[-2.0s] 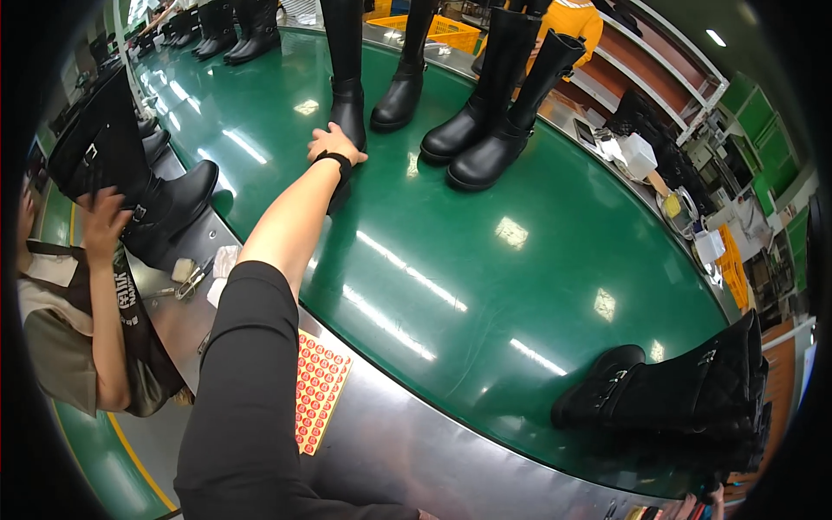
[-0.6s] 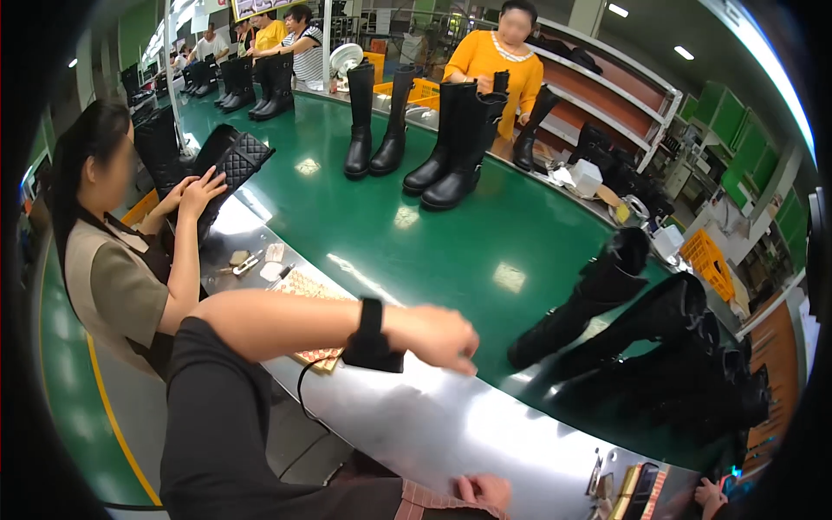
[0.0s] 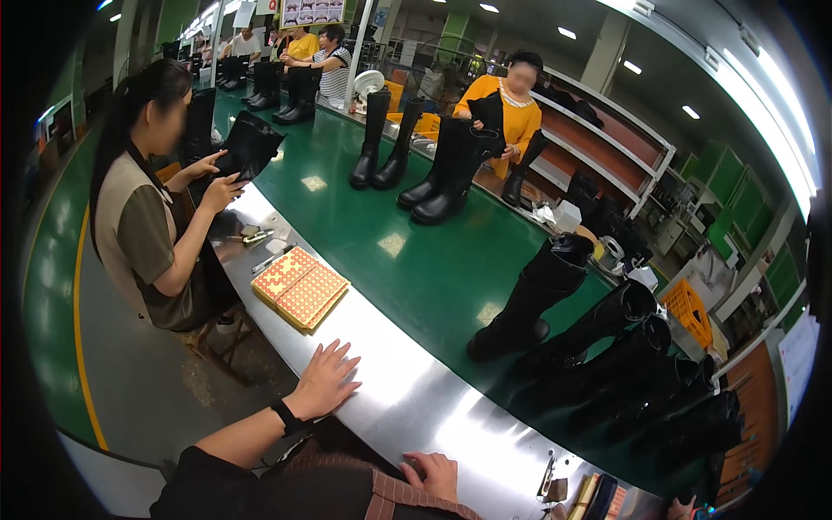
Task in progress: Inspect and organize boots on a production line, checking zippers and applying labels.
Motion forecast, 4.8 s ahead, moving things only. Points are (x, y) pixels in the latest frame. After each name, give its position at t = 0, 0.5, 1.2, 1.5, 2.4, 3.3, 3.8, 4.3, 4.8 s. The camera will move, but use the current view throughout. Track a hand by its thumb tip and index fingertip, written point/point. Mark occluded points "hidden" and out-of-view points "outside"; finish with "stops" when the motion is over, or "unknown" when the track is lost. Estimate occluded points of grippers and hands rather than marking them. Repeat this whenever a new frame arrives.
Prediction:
black quilted zip boot: (530, 302) (530, 302) (530, 302) (530, 302) (530, 302) (530, 302) (530, 302) (526, 267) (549, 278)
black quilted zip boot: (567, 257) (567, 257) (567, 257) (567, 257) (567, 257) (567, 257) (567, 257) (556, 265) (567, 294)
right hand: (403, 466)/(407, 456) (405, 468)/(409, 461) (402, 460)/(407, 459) (401, 462)/(404, 461) (402, 465)/(406, 459) (406, 465)/(410, 466) (445, 477)/(449, 478) stops

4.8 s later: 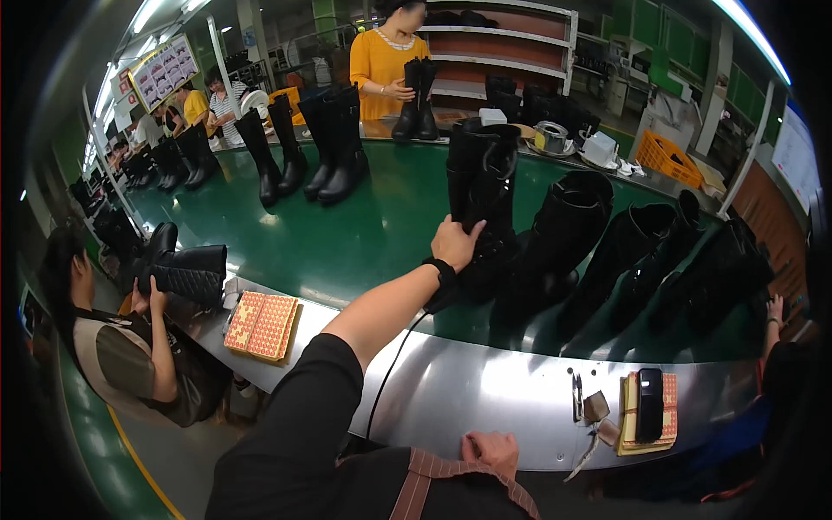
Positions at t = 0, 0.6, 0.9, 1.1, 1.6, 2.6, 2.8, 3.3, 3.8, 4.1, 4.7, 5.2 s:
black quilted zip boot: (464, 201) (382, 279) (311, 243) (285, 278) (325, 295) (368, 318) (313, 327) (328, 328) (342, 332) (344, 332) (342, 338) (350, 336)
black quilted zip boot: (494, 208) (428, 304) (377, 328) (368, 324) (405, 328) (528, 328) (596, 346) (601, 379) (591, 387) stops
left hand: (485, 222)/(464, 231) (410, 336)/(400, 325) (371, 360)/(361, 346) (372, 371)/(357, 353) (374, 380)/(356, 360) (377, 403)/(399, 382) (372, 406)/(364, 393) (380, 409)/(356, 371) (389, 417)/(374, 382) (387, 420)/(372, 389) (391, 422)/(379, 401) (393, 416)/(379, 392)
right hand: (468, 438)/(471, 441) (473, 438)/(477, 436) (510, 424)/(515, 418) (560, 416)/(567, 396) (582, 425)/(596, 400) (511, 376)/(507, 369) (575, 399)/(572, 387) (577, 421)/(607, 411) (459, 439)/(462, 436) (437, 441)/(449, 445) stops

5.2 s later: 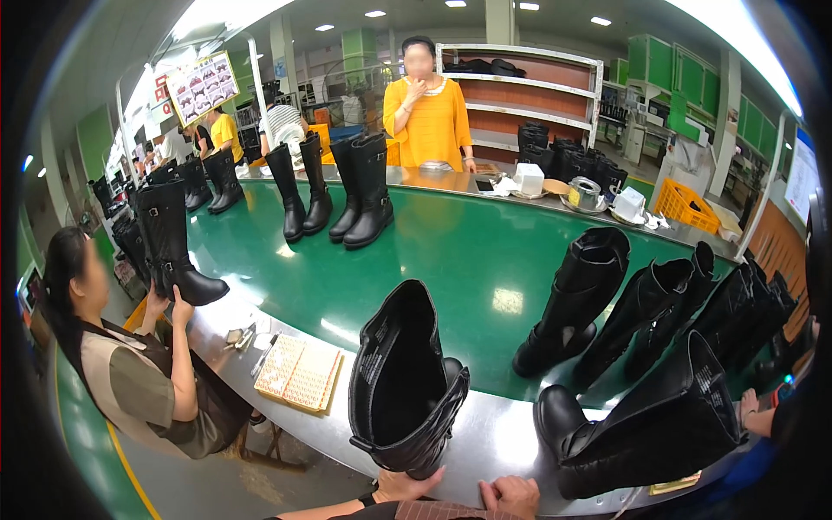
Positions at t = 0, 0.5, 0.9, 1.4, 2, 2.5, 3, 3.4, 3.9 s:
black quilted zip boot: (408, 393) (412, 392) (415, 390) (426, 384) (430, 377) (414, 382) (419, 333) (423, 317) (438, 325)
left hand: (446, 470)/(431, 447) (445, 469)/(431, 449) (448, 465)/(434, 445) (446, 469)/(426, 437) (446, 464)/(422, 430) (377, 458)/(321, 380) (468, 400)/(444, 369) (480, 397)/(454, 383) (490, 410)/(475, 394)

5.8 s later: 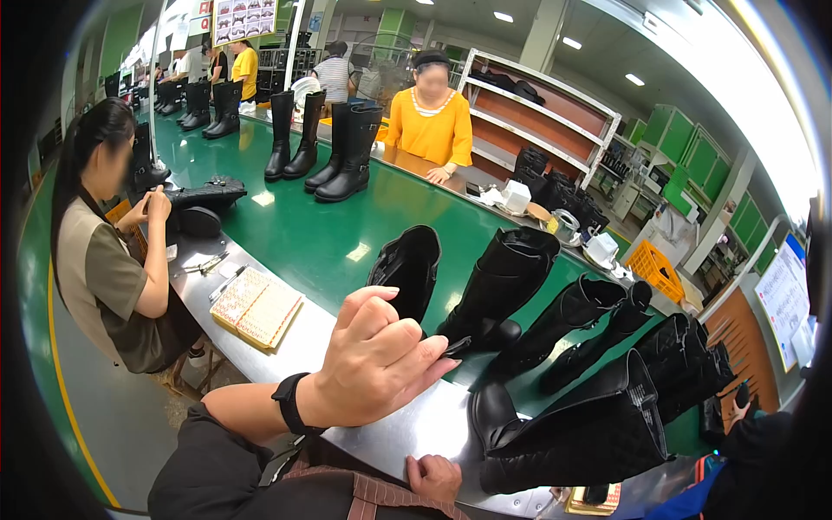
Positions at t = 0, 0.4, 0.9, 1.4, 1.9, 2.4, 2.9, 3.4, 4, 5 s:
black quilted zip boot: (410, 279) (414, 283) (417, 287) (420, 286) (424, 302) (405, 380) (416, 391) (401, 346) (397, 339) (366, 329)
left hand: (442, 364)/(441, 347) (446, 370)/(446, 353) (449, 374)/(450, 356) (454, 378)/(458, 361) (458, 403)/(449, 390) (335, 474)/(321, 425) (319, 481)/(322, 447) (380, 417)/(364, 405) (410, 370)/(310, 254) (364, 423)/(366, 404)
right hand: (409, 458)/(420, 471) (412, 460)/(422, 471) (414, 460)/(424, 472) (415, 459)/(425, 472) (413, 464)/(423, 475) (420, 462)/(433, 470) (404, 446)/(450, 399) (402, 407)/(446, 360) (421, 398)/(443, 374) (388, 416)/(381, 430)

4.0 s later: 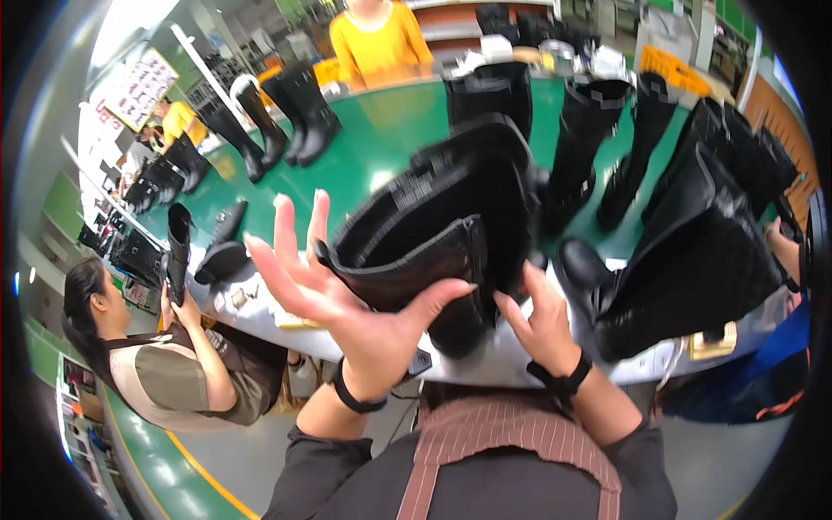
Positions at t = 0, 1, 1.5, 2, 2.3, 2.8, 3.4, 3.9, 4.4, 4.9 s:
black quilted zip boot: (442, 247) (415, 249) (471, 269) (429, 255) (479, 275) (469, 246) (356, 258) (335, 299) (338, 405) (318, 283)
left hand: (464, 280)/(261, 228) (463, 345)/(457, 324) (467, 357)/(449, 312) (472, 351)/(454, 301) (473, 344)/(461, 309) (476, 344)/(465, 308) (448, 345)/(435, 311) (425, 374)/(418, 332) (375, 368)/(378, 338) (393, 365)/(388, 328)
right hand: (504, 295)/(514, 258) (483, 328)/(482, 344) (510, 317)/(496, 325) (486, 285)/(474, 299) (550, 289)/(528, 320) (526, 311)/(544, 284) (495, 302)/(547, 240) (510, 304)/(554, 223) (537, 302)/(542, 294) (516, 319)/(513, 320)

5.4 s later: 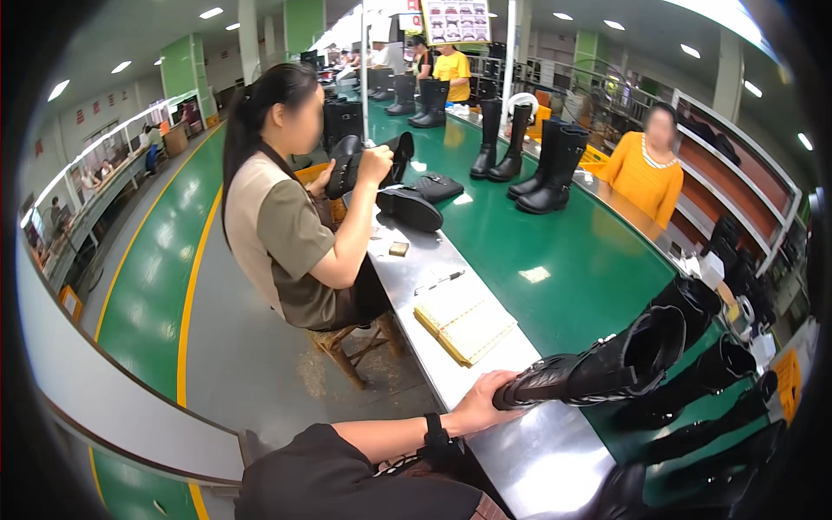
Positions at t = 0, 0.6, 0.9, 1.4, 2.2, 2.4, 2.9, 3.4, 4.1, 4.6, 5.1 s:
black quilted zip boot: (601, 368) (550, 335) (519, 330) (543, 327) stops
black quilted zip boot: hidden hidden hidden outside (660, 519) (647, 515) (643, 511) (639, 511) (612, 497) (618, 490) (616, 498)
left hand: (520, 412)/(518, 375) (514, 409)/(508, 377) (500, 410)/(496, 389) (494, 404)/(478, 362) (611, 480)/(630, 441) (627, 454)/(609, 439) (618, 458)/(619, 441) (609, 461)/(610, 443) (564, 429)/(567, 422) (580, 421)/(572, 412) (578, 449)/(560, 428)
right hand: outside outside (725, 283)/(725, 318) outside outside outside/(640, 518) outside/(642, 518) outside/(640, 519) outside unknown

